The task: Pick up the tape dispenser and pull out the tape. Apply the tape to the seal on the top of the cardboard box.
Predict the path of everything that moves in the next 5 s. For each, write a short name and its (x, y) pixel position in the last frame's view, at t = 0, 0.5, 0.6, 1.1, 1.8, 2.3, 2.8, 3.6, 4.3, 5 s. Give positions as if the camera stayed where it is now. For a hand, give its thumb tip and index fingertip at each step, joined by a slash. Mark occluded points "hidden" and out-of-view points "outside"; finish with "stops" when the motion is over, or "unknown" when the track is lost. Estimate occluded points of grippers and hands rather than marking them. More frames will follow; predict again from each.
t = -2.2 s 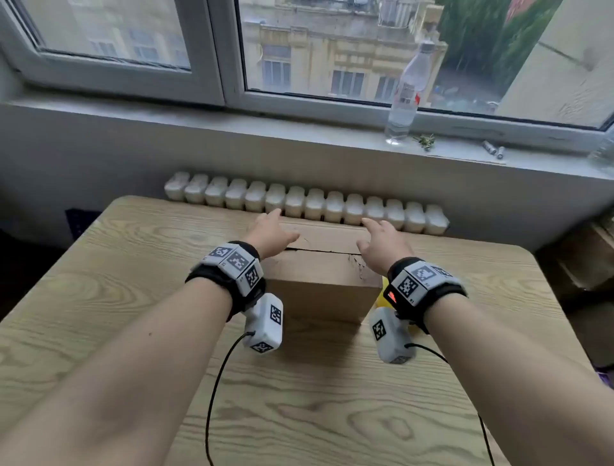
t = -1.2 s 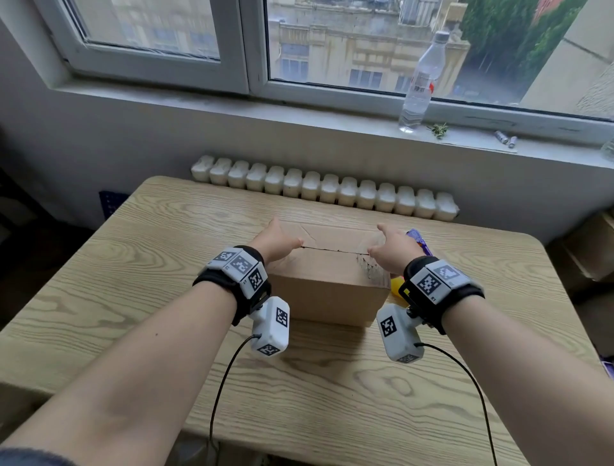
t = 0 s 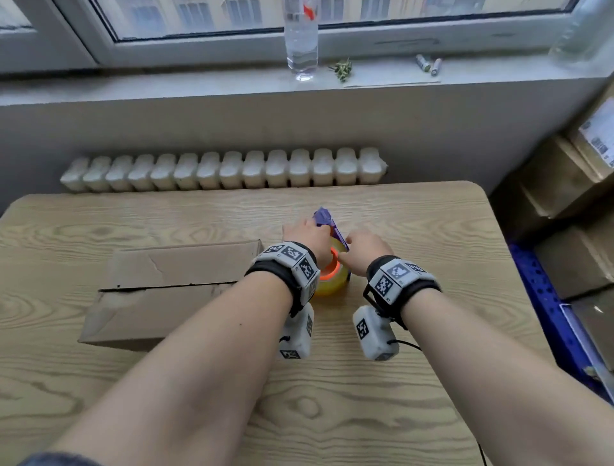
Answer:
blue and orange tape dispenser with tape roll: (332, 261) (336, 269) (343, 274) (362, 273) (282, 231) (231, 236) (207, 224) (227, 221) (228, 241) (232, 250)
left hand: (329, 252)/(324, 233) (318, 242)/(319, 229) (315, 243)/(317, 230) (302, 236)/(303, 221) (169, 218)/(170, 245) (81, 250)/(81, 263) (52, 242)/(38, 260) (24, 258)/(10, 271) (76, 274)/(90, 281) (112, 296)/(133, 296)
right hand: (337, 254)/(345, 251) (350, 267)/(357, 261) (360, 269)/(364, 267) (380, 271)/(382, 266) (269, 256)/(266, 226) (174, 283)/(178, 237) (132, 272)/(129, 223) (159, 263)/(128, 212) (158, 276)/(133, 241) (161, 285)/(140, 248)

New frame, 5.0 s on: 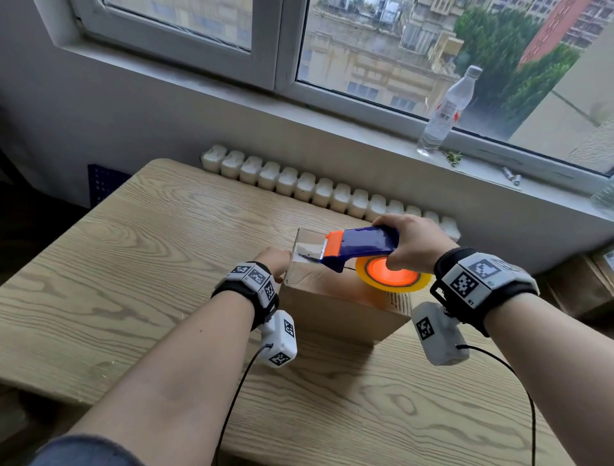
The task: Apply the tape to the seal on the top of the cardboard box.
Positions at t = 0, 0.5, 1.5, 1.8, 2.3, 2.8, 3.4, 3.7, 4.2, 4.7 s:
blue and orange tape dispenser with tape roll: (379, 257) (380, 256) (389, 265) (387, 265) (386, 263) (389, 266) (391, 260) (422, 269) (443, 279) (433, 276)
left hand: (290, 260)/(291, 267) (293, 248)/(292, 232) (330, 298)/(320, 231) (325, 307)/(321, 230) (319, 305)/(324, 233) (318, 307)/(323, 234) (324, 304)/(327, 233) (322, 305)/(321, 234) (320, 303)/(321, 233) (352, 267)/(319, 226)
right hand: (391, 260)/(369, 231) (392, 260)/(371, 234) (402, 268)/(379, 238) (400, 268)/(378, 239) (399, 266)/(376, 238) (409, 269)/(381, 237) (417, 269)/(385, 225) (451, 278)/(416, 235) (466, 270)/(428, 239) (452, 262)/(417, 235)

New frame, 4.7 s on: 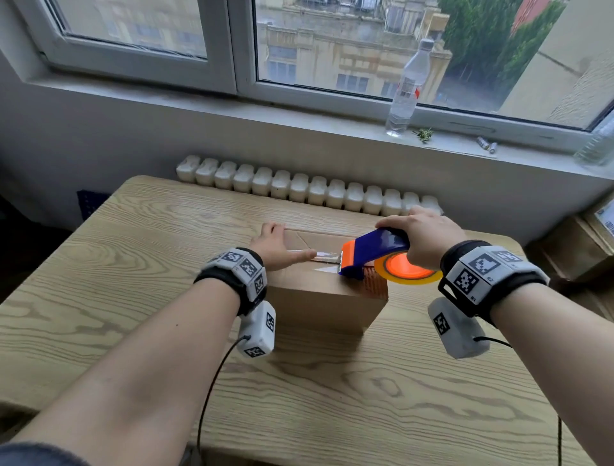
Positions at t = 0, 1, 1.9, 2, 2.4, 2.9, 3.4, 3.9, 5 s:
brown cardboard box: (324, 283) (324, 283) (324, 282) (322, 282) (322, 282) (315, 279) (312, 274) stops
blue and orange tape dispenser with tape roll: (391, 256) (399, 256) (453, 255) (471, 260) (463, 269) (460, 272) (456, 278) (473, 293) (436, 313)
left hand: (314, 256)/(282, 221) (345, 287)/(331, 228) (352, 298)/(337, 234) (353, 299)/(338, 234) (352, 299)/(339, 233) (407, 304)/(388, 236) (393, 293)/(392, 240) (391, 296)/(391, 244) (389, 275)/(385, 231)
right hand: (407, 239)/(372, 217) (411, 243)/(377, 218) (471, 254)/(433, 222) (490, 258)/(451, 227) (475, 264)/(440, 240) (470, 267)/(439, 245) (471, 282)/(450, 260) (487, 306)/(468, 280) (440, 299)/(439, 299)

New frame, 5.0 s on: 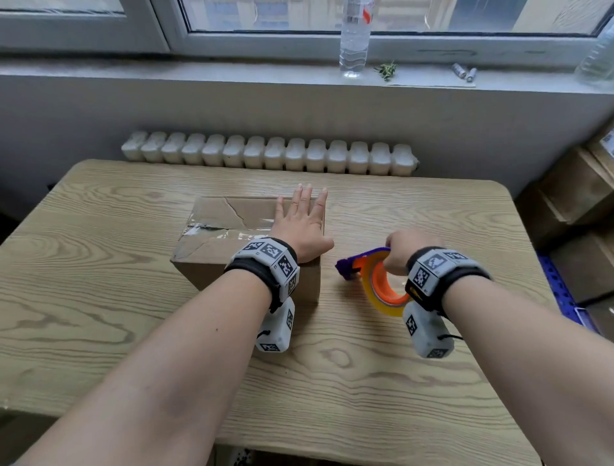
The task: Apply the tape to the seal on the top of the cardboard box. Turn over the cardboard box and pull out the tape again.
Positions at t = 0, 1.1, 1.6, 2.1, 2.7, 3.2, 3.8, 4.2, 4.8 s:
brown cardboard box: (249, 245) (272, 247) (268, 249) (257, 241) (252, 223) (257, 227) (243, 227) stops
blue and orange tape dispenser with tape roll: (379, 277) (345, 283) (345, 283) (345, 283) (345, 283) (345, 283) (345, 283) (365, 272) (374, 256)
left hand: (329, 238)/(325, 189) (245, 227)/(205, 195) (234, 235)/(210, 196) (195, 209)/(183, 215) (215, 220)/(202, 226) (264, 186)/(260, 159) (351, 236)/(354, 217) (350, 248)/(349, 230) (349, 229)/(344, 220)
right hand: (392, 260)/(393, 260) (272, 227)/(308, 193) (270, 237)/(311, 191) (297, 212)/(318, 244) (266, 216)/(265, 188) (309, 193)/(301, 177) (383, 245)/(377, 232) (372, 267)/(363, 243) (381, 250)/(379, 240)

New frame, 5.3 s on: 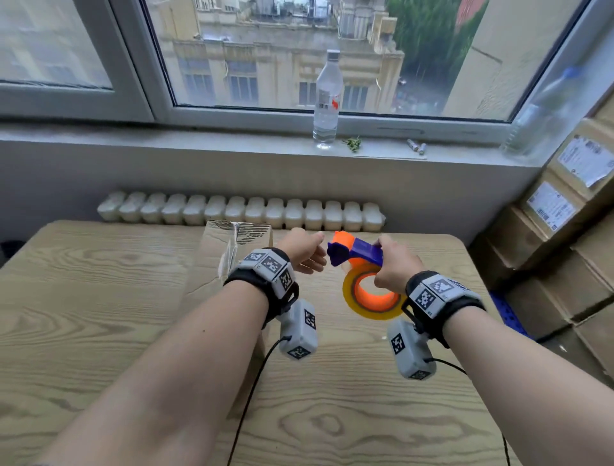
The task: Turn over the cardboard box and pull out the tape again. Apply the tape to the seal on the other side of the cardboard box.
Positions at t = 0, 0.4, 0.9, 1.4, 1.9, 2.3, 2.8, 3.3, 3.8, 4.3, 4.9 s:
blue and orange tape dispenser with tape roll: (367, 276) (354, 271) (334, 267) (273, 279) (230, 311) (210, 321) (211, 323) (205, 323) (210, 320) (239, 322) (298, 328)
left hand: (321, 233)/(326, 256) (311, 235)/(315, 248) (294, 234)/(289, 240) (206, 250)/(197, 260) (172, 284)/(160, 301) (159, 300)/(151, 317) (164, 308)/(167, 320) (176, 307)/(180, 328) (192, 306)/(182, 322) (191, 308)/(179, 323) (192, 309)/(178, 326)
right hand: (380, 275)/(372, 252) (370, 271)/(362, 239) (346, 273)/(342, 233) (304, 280)/(272, 230) (246, 301)/(218, 265) (226, 312)/(196, 282) (227, 312)/(200, 283) (220, 312)/(192, 289) (222, 311)/(194, 286) (261, 317)/(216, 286) (319, 328)/(271, 294)

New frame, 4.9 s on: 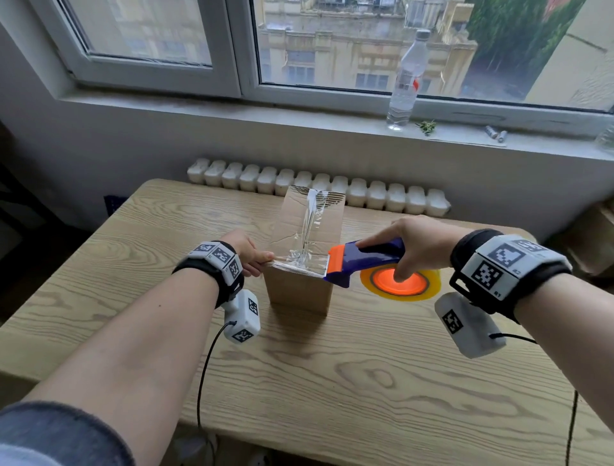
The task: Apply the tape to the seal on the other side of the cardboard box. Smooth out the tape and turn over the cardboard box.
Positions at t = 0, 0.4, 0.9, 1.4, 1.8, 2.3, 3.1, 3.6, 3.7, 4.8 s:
blue and orange tape dispenser with tape roll: (386, 267) (385, 270) (386, 275) (393, 277) (418, 285) (402, 292) (404, 311) (381, 299) (379, 299) (351, 295)
left hand: (275, 255)/(265, 265) (276, 256)/(269, 255) (286, 244)/(297, 228) (321, 267)/(289, 226) (330, 267)/(293, 228) (326, 269)/(293, 227) (327, 267)/(293, 226) (328, 268)/(293, 225) (328, 268)/(293, 225) (302, 265)/(294, 231)
right hand: (396, 278)/(353, 245) (392, 277)/(349, 246) (408, 280)/(359, 249) (417, 285)/(369, 243) (448, 294)/(397, 249) (425, 292)/(380, 260) (417, 287)/(397, 291) (397, 291)/(396, 292) (397, 292)/(394, 291) (306, 267)/(314, 252)

